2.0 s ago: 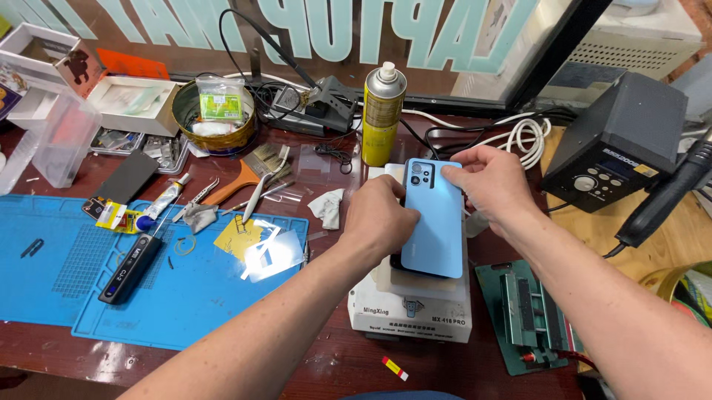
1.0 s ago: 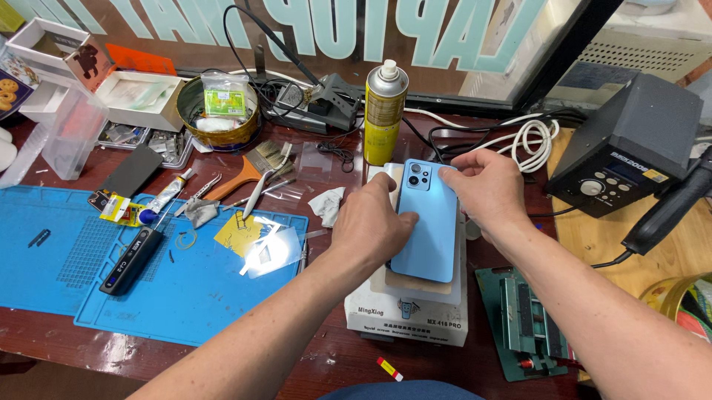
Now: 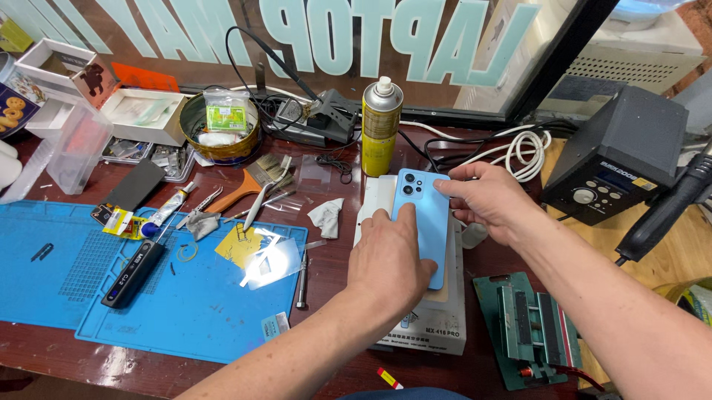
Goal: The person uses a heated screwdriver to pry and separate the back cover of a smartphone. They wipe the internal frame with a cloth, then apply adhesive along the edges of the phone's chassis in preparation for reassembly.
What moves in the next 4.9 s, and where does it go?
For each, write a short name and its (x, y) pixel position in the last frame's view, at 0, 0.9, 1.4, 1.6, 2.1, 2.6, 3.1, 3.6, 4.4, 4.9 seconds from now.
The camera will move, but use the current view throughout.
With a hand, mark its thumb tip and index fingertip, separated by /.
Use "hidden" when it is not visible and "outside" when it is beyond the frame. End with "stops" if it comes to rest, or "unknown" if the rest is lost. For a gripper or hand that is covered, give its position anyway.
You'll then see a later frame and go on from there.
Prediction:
light blue smartphone body: (421, 227) (428, 219) (451, 199) (436, 200) (392, 238) (339, 283) (353, 301) (340, 306) (215, 254) (192, 230)
light blue phone back cover: (422, 227) (428, 219) (453, 199) (436, 201) (392, 238) (338, 283) (353, 301) (340, 306) (215, 254) (195, 230)
small SIM card tray: (243, 233) (243, 233) (243, 233) (243, 233) (243, 233) hidden hidden hidden hidden (342, 197)
left hand: (430, 272)/(406, 224) (428, 220)/(413, 207) (444, 208)/(428, 189) (430, 195)/(423, 184) (346, 215)/(354, 224) (233, 247)/(234, 243) (227, 255)/(223, 250) (225, 229)/(232, 238) (232, 216)/(238, 222) (179, 164)/(229, 187)
right hand: (437, 184)/(446, 179) (457, 175)/(446, 178) (478, 161)/(458, 151) (459, 178)/(438, 171) (410, 213)/(398, 204) (357, 265)/(353, 251) (376, 285)/(374, 274) (350, 284)/(361, 243) (205, 242)/(221, 223) (183, 208)/(203, 196)

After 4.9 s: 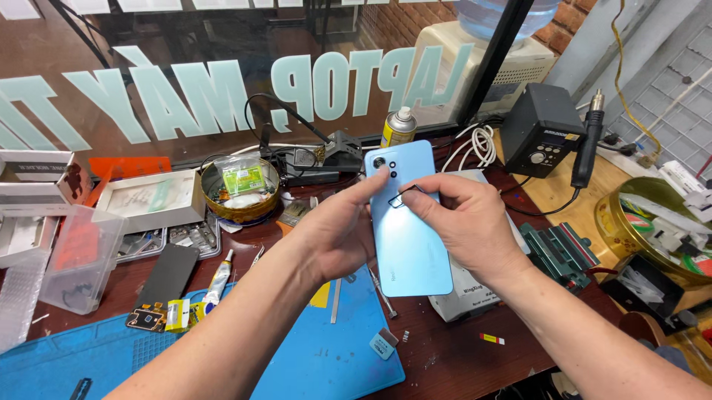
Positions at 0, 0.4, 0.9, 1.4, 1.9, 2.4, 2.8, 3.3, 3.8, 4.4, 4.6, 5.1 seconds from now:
light blue smartphone body: (407, 219) (373, 202) (384, 223) (390, 224) (395, 224) (397, 221) (396, 222) (394, 221) (394, 221) (387, 226) (385, 222) (390, 220)
light blue phone back cover: (407, 219) (369, 202) (382, 221) (388, 222) (392, 223) (394, 221) (393, 222) (391, 221) (392, 221) (384, 226) (383, 222) (388, 220)
small SIM card tray: (398, 200) (467, 131) (432, 152) (434, 155) (456, 138) (482, 117) (438, 146) (433, 152) (433, 158) (424, 166) (422, 164) hidden
left hand: (387, 172)/(407, 184) (370, 160)/(395, 169) (408, 194)/(420, 210) (413, 194)/(425, 211) (414, 190)/(421, 204) (402, 182)/(412, 198) (404, 183)/(414, 197) (400, 180)/(410, 197) (397, 182)/(409, 200) (388, 180)/(391, 172) (388, 177)/(393, 171) (401, 177)/(409, 200)
right hand: (409, 199)/(404, 192) (468, 139)/(464, 123) (454, 135)/(445, 124) (452, 148)/(443, 142) (451, 171)/(445, 149) (497, 127)/(502, 102) (469, 152)/(458, 143) (466, 160)/(456, 150) (463, 168)/(452, 158) (445, 165)/(434, 156) (439, 158)/(425, 151) (448, 150)/(414, 141)

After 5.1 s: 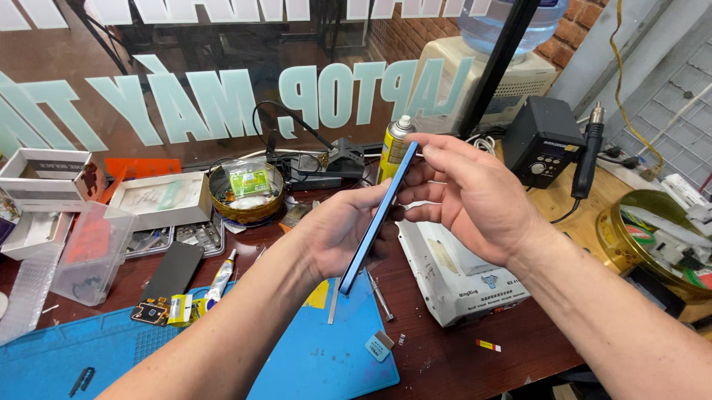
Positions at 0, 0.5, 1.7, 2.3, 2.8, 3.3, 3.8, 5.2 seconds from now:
light blue smartphone body: (378, 218) (389, 195) (389, 188) (378, 195) (391, 190) (409, 195) (420, 189) (393, 183)
light blue phone back cover: (376, 218) (389, 195) (392, 188) (398, 176) (479, 151) (494, 165) (507, 166) (496, 177)
left hand: (390, 178)/(399, 200) (367, 161)/(374, 158) (352, 134)/(402, 153) (342, 144)/(399, 165) (357, 137)/(406, 158) (402, 167)/(425, 175) (415, 176)/(425, 168) (388, 178)/(394, 160)
right hand: (432, 150)/(402, 142) (418, 192)/(410, 181) (375, 233)/(407, 166) (407, 211)/(401, 179) (523, 155)/(454, 156) (535, 172)/(472, 168) (555, 178)/(482, 171) (546, 184)/(469, 175)

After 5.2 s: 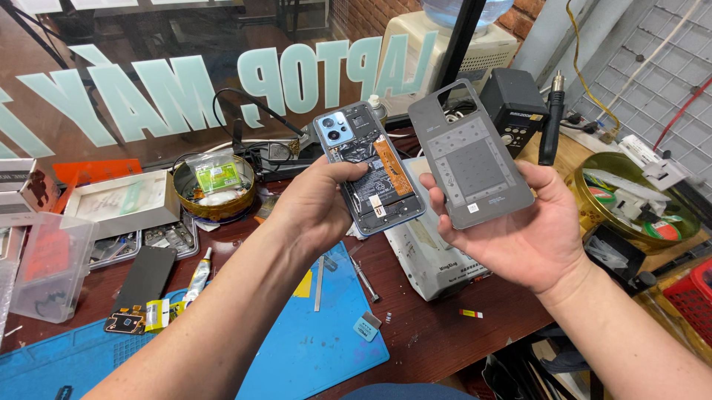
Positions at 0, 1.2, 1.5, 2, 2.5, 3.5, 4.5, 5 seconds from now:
light blue smartphone body: (368, 169) (374, 173) (377, 176) (423, 186) (448, 185) hidden (450, 191) (450, 191)
light blue phone back cover: (469, 156) (459, 159) (467, 158) (539, 170) (565, 175) (474, 175) (350, 251) (349, 265)
left hand: (363, 165)/(368, 145) (372, 174)/(376, 151) (372, 178)/(378, 157) (410, 176)/(416, 172) (436, 177)/(434, 176) (447, 158)/(449, 157) (345, 254)/(351, 248) (290, 281)/(288, 281)
right hand: (518, 159)/(444, 155) (504, 171)/(439, 162) (511, 170)/(446, 162) (576, 179)/(526, 165) (600, 180)/(551, 174) (508, 187)/(485, 191) (372, 266)/(373, 251) (358, 265)/(359, 273)

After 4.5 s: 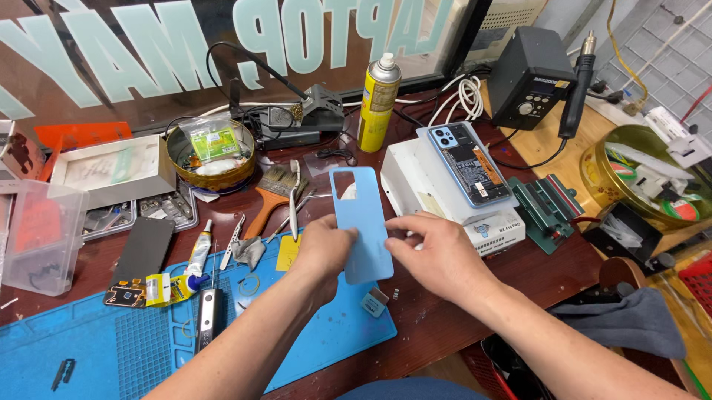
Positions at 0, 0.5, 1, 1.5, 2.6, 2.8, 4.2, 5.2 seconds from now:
light blue phone back cover: (362, 226) (360, 239) (337, 250) stops
crumpled white cloth: (349, 191) (349, 191) (339, 196) (333, 195) hidden hidden (486, 131) (476, 124)
left hand: (356, 230)/(362, 222) (295, 254)/(292, 254) (266, 257)/(258, 255) (329, 197)/(337, 193) (409, 100)/(397, 96) (413, 98)/(400, 95) (479, 183)/(458, 148) (482, 179)/(464, 150)
right hand: (387, 245)/(387, 228) (368, 240)/(369, 247) (357, 221)/(358, 201) (339, 200)/(338, 187) (393, 53)/(390, 51) (395, 50)/(390, 50) (484, 127)/(481, 124) (470, 123)/(472, 122)

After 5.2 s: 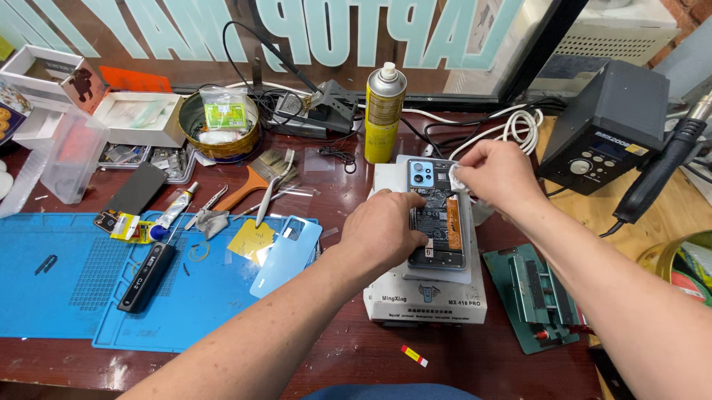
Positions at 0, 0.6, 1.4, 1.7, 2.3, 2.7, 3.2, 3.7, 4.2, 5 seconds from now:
crumpled white cloth: (457, 178) (461, 219) (465, 271) (462, 209) (442, 169) (436, 205) (453, 192) (455, 203) (477, 209) (451, 203)
left hand: (423, 245)/(421, 204) (423, 245)/(420, 203) (422, 246)/(419, 205) (422, 262)/(406, 208) (422, 271)/(406, 206) (424, 274)/(409, 197) (419, 277)/(420, 196) (418, 276)/(420, 197) (430, 242)/(426, 194) (429, 213)/(432, 202)
right hand: (458, 175)/(462, 174) (462, 214)/(470, 210) (464, 266)/(471, 261) (469, 200)/(472, 195) (448, 175)/(445, 166) (447, 218)/(438, 211) (460, 197)/(454, 184) (463, 206)/(456, 196) (485, 210)/(479, 200) (464, 215)/(458, 203)

